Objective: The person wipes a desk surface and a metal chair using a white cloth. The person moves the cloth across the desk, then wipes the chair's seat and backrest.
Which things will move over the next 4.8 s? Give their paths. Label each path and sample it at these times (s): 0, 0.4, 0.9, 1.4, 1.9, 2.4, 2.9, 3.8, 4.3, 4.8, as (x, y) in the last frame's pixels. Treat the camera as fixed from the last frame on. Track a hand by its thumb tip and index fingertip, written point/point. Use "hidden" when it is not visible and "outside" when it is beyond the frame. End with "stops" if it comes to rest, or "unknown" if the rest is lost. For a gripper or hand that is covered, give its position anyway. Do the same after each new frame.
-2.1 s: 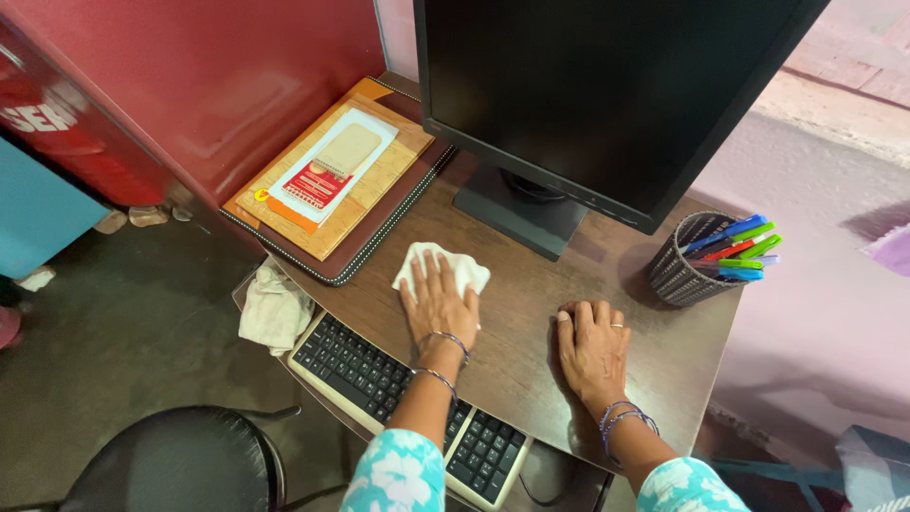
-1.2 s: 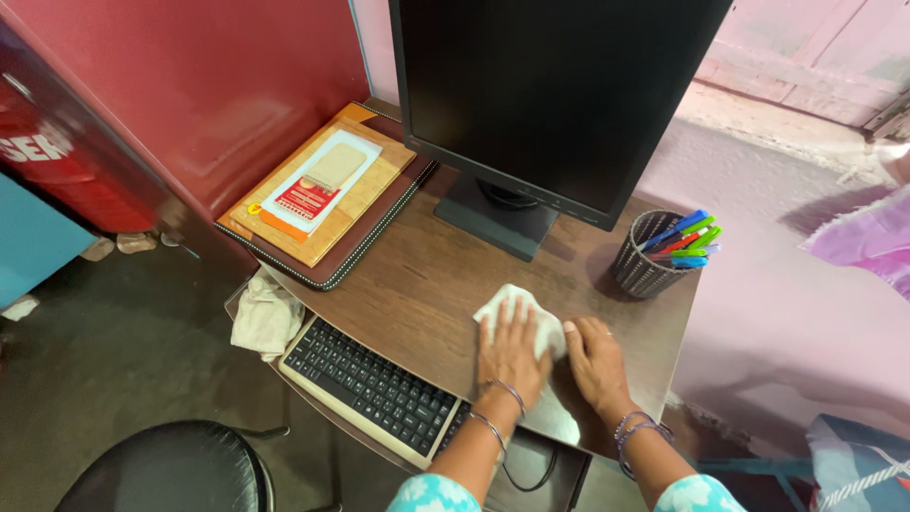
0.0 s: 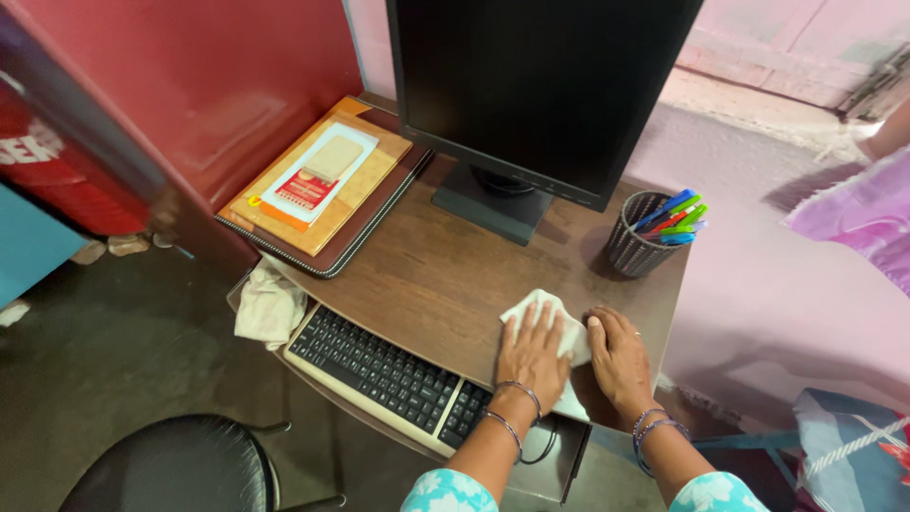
white cloth with faint floral print: (546, 323) (469, 325) (493, 354) (410, 377) (434, 356) (481, 319) (477, 315) (438, 278) (455, 273) (441, 271)
left hand: (569, 356)/(557, 311) (487, 346)/(473, 311) (482, 357)/(479, 353) (380, 343)/(413, 330) (394, 345)/(403, 345) (471, 323)/(460, 321) (442, 287)/(440, 289) (375, 249)/(381, 248) (413, 242)/(423, 222) (418, 247)/(423, 229)
right hand: (594, 322)/(592, 312) (576, 340)/(576, 327) (552, 353)/(554, 354) (439, 370)/(434, 373) (475, 336)/(472, 334) (515, 302)/(534, 295) (525, 308)/(512, 295) (505, 292)/(491, 266) (506, 272)/(491, 262) (470, 268)/(477, 263)

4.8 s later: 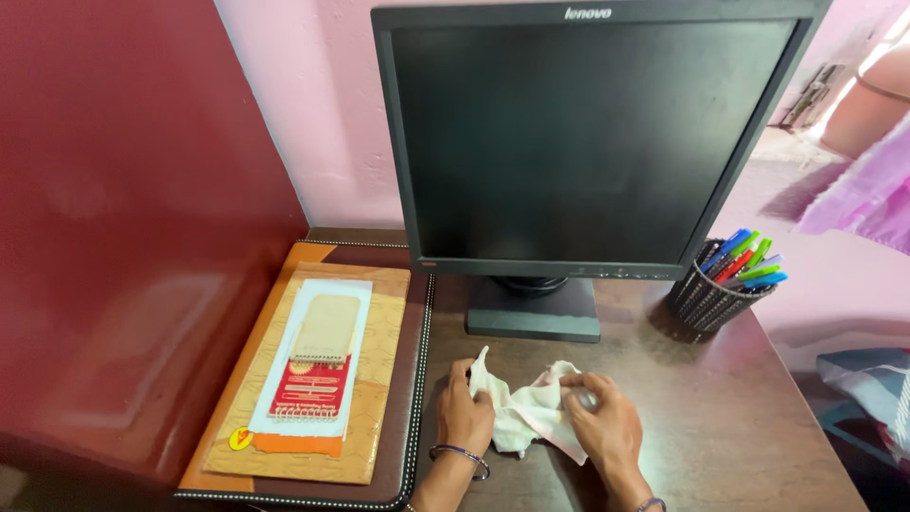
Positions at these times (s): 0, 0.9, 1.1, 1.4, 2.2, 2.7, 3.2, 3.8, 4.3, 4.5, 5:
white cloth with faint floral print: (526, 410) (418, 444) (323, 416) (310, 409) (274, 380) (248, 508) hidden outside outside outside (264, 455)
small red spiral notepad with beige back: (327, 326) (327, 326) (327, 326) (327, 326) (373, 312) (431, 308) (420, 219) (386, 292) (446, 281) (430, 304) (402, 327)
left hand: (478, 389)/(473, 363) (404, 387)/(419, 373) (300, 347)/(308, 339) (291, 377)/(295, 351) (260, 320)/(254, 282) (269, 347)/(269, 247) unknown
right hand: (566, 393)/(567, 382) (448, 413)/(449, 398) (354, 411)/(364, 389) (338, 381)/(331, 352) (379, 306)/(395, 307) (371, 330)/(326, 314) unknown

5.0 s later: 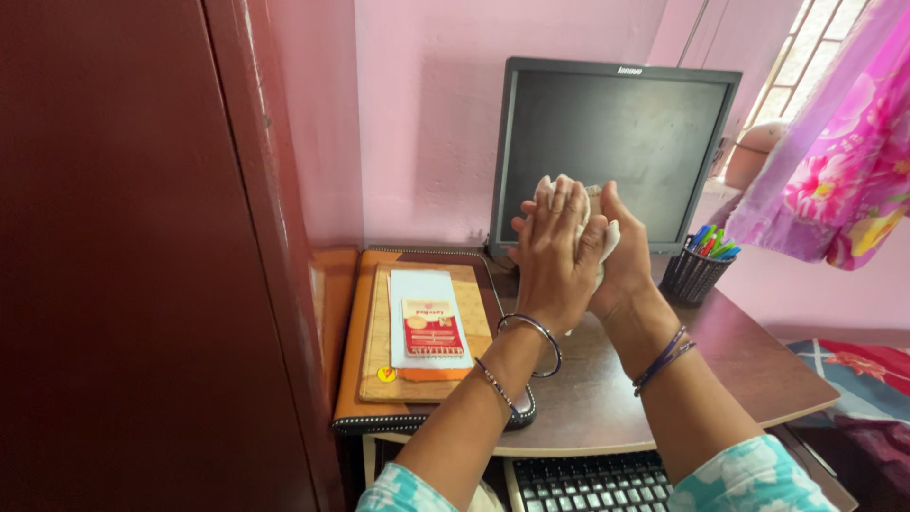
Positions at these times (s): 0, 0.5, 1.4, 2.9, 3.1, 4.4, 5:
white cloth with faint floral print: (583, 220) (542, 241) (550, 267) (522, 298) (522, 298) (593, 285) (605, 329)
small red spiral notepad with beige back: (593, 203) (562, 271) (561, 277) (421, 287) (421, 286) (429, 287) (429, 287)
left hand: (595, 218)/(568, 179) (535, 227)/(517, 216) (555, 296)/(550, 262) (413, 292)/(398, 279) (409, 292)/(401, 275) (525, 268)/(521, 274) (532, 327)/(519, 307)
right hand: (613, 184)/(544, 187) (584, 229)/(548, 240) (565, 256)/(554, 258) (451, 291)/(446, 287) (473, 292)/(466, 291) (634, 290)/(628, 292) (659, 331)/(648, 311)

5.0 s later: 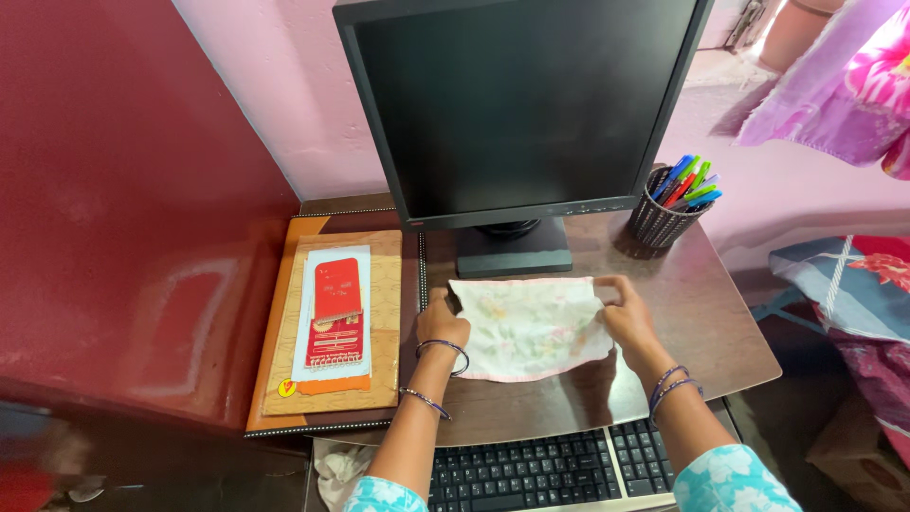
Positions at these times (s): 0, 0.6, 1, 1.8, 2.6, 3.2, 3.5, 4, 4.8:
white cloth with faint floral print: (528, 327) (533, 285) (525, 326) (527, 329) (522, 324) (557, 322) (559, 325) stops
left hand: (453, 319)/(444, 291) (454, 304)/(461, 289) (457, 335)/(446, 333) (454, 327)/(452, 299) (483, 295)/(471, 284) (593, 326)/(589, 305) (611, 335)/(597, 312) (577, 350)/(557, 316) (384, 438)/(366, 423)
right hand: (600, 316)/(595, 287) (611, 298)/(606, 277) (591, 324)/(610, 319) (598, 319)/(604, 301) (553, 318)/(565, 289) (624, 314)/(606, 320) (618, 320)/(609, 317) (599, 337)/(600, 311) (484, 415)/(465, 387)

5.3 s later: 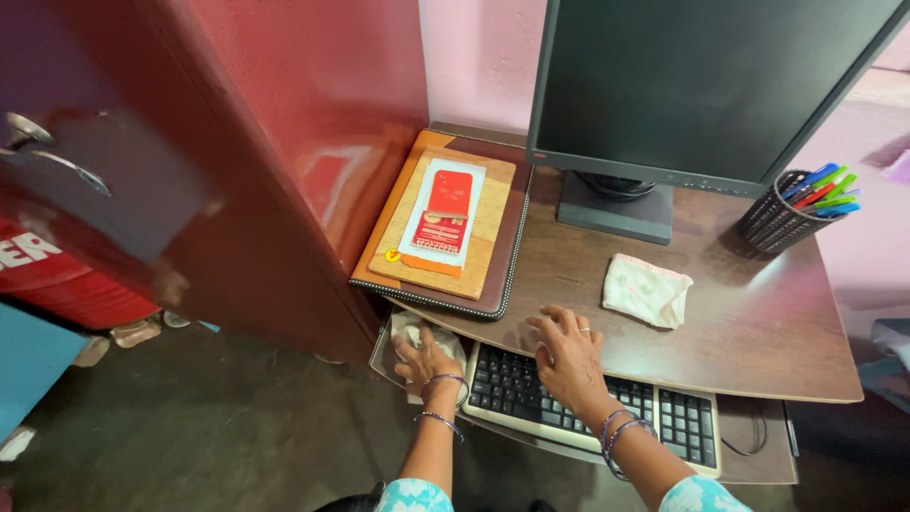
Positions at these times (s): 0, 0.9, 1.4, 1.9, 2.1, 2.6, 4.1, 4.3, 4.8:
white cloth with faint floral print: (647, 290) (647, 290) (658, 288) (646, 285) (659, 278) (581, 337) (430, 351) stops
crumpled beige cloth: (424, 348) (636, 353) (727, 355) (726, 341) stops
left hand: (448, 361)/(426, 328) (645, 349)/(633, 334) (685, 326)/(691, 320) (675, 323)/(680, 314) (673, 289)/(673, 282) (579, 304)/(577, 287) (451, 366)/(434, 335) (454, 357)/(435, 328) (439, 359)/(402, 349)
right hand: (546, 351)/(530, 321) (667, 347)/(653, 329) (773, 334)/(785, 327) (756, 329)/(796, 302) (736, 329)/(761, 289) (625, 336)/(621, 302) (482, 384)/(460, 367) (487, 387)/(463, 371) (525, 405)/(516, 390)

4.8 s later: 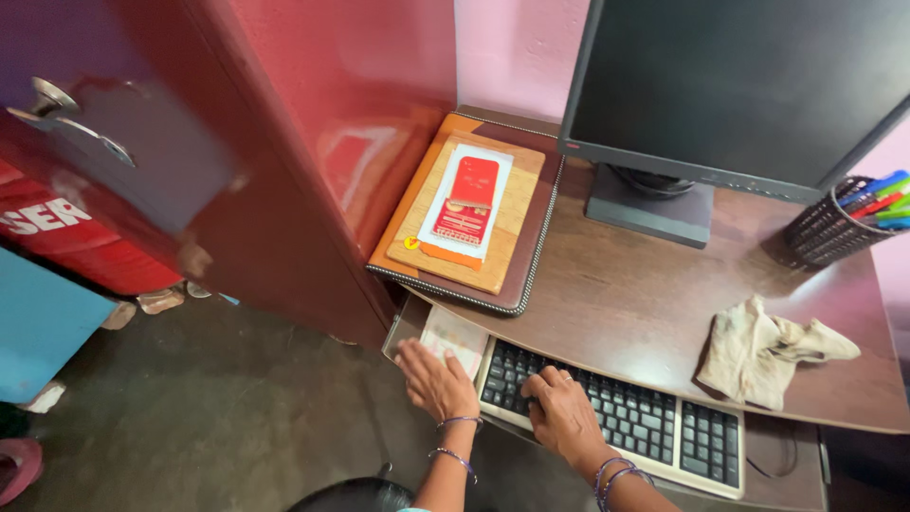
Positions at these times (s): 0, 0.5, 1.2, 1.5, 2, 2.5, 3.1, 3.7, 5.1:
crumpled beige cloth: (761, 353) (761, 353) (766, 355) (693, 372) (618, 468) outside outside outside outside
metal chair with round black seat: (353, 498) (353, 498) (353, 498) (353, 498) (353, 498) (353, 498) (353, 498) (353, 498) outside
left hand: (448, 354)/(410, 341) (439, 370)/(422, 390) (561, 371)/(543, 336) (645, 363)/(652, 352) (605, 447)/(621, 448) outside outside outside outside
right hand: (536, 407)/(527, 391) (588, 412)/(587, 404) (692, 400)/(738, 354) (737, 444)/(761, 398) outside outside outside outside outside

